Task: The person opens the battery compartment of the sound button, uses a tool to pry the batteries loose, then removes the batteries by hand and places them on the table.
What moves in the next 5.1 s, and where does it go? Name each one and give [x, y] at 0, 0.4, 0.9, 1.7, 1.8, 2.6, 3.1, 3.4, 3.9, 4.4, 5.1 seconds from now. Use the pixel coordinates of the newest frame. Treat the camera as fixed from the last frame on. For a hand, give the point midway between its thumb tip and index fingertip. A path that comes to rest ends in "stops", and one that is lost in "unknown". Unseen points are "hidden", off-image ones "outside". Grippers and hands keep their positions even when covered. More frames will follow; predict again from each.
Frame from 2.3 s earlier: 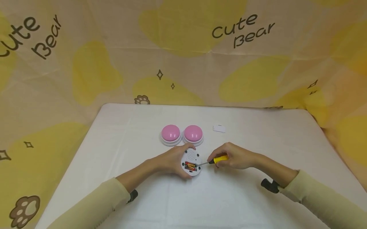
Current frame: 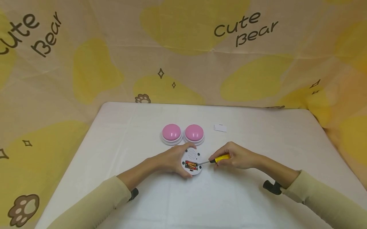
yellow-handled screwdriver: [216, 160] [217, 160] [219, 160] [220, 160] [220, 160] [221, 156] [235, 128] [244, 123] [248, 125] [246, 128] [247, 131]
right hand: [211, 163] [211, 163] [214, 163] [214, 163] [214, 163] [215, 159] [232, 129] [241, 122] [247, 124] [242, 129] [237, 126]

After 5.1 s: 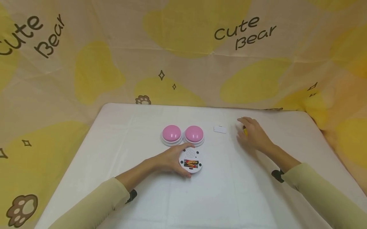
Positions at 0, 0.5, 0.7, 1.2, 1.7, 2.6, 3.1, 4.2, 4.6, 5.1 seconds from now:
red and black battery: [192, 162] [192, 162] [192, 162] [192, 162] [191, 162] [191, 162] [199, 152] [218, 127] [220, 123] [220, 122]
right hand: [236, 127] [211, 139] [204, 145] [193, 157] [191, 160] [191, 160] [198, 149] [219, 125] [220, 121] [221, 120]

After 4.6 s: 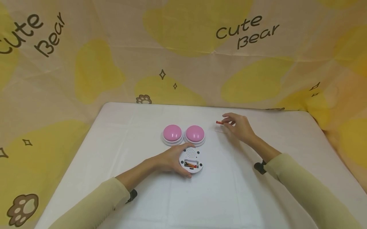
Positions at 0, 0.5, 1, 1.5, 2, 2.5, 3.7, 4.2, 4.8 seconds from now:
red and black battery: [192, 165] [192, 165] [192, 165] [192, 165] [192, 165] [192, 165] [190, 164] [192, 156] [201, 137]
right hand: [222, 121] [222, 120] [221, 122] [218, 122] [198, 143] [186, 160] [182, 163] [187, 155] [198, 136]

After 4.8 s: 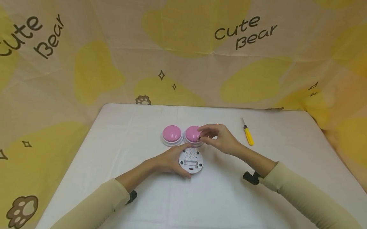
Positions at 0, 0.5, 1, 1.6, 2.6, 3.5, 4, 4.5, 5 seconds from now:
pink and white sound button: [191, 161] [191, 161] [191, 160] [191, 160] [190, 160] [182, 144] [159, 127] [153, 128] [149, 131]
red and black battery: [201, 137] [213, 124] [222, 116] [222, 119] [222, 122] stops
left hand: [192, 162] [191, 162] [191, 162] [191, 162] [191, 162] [182, 143] [158, 125] [150, 126] [147, 129]
right hand: [197, 136] [210, 123] [219, 116] [220, 118] [220, 119] [219, 124] [212, 128] [205, 133] [202, 133]

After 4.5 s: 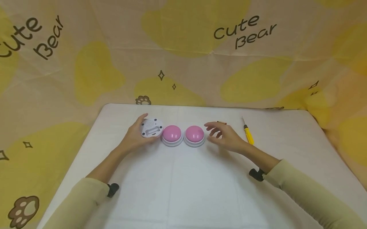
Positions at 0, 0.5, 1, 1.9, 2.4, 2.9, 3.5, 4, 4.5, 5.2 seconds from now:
pink and white sound button: [171, 135] [171, 135] [171, 135] [171, 135] [172, 135] [172, 136] [175, 133] [181, 136] [183, 142] [188, 147]
left hand: [150, 126] [147, 129] [151, 125] [171, 133] [171, 134] [171, 134] [170, 133] [174, 134] [181, 140] [185, 146]
right hand: [205, 132] [202, 133] [200, 133] [192, 136] [194, 137] [195, 137] [196, 137] [195, 141] [193, 142] [192, 142]

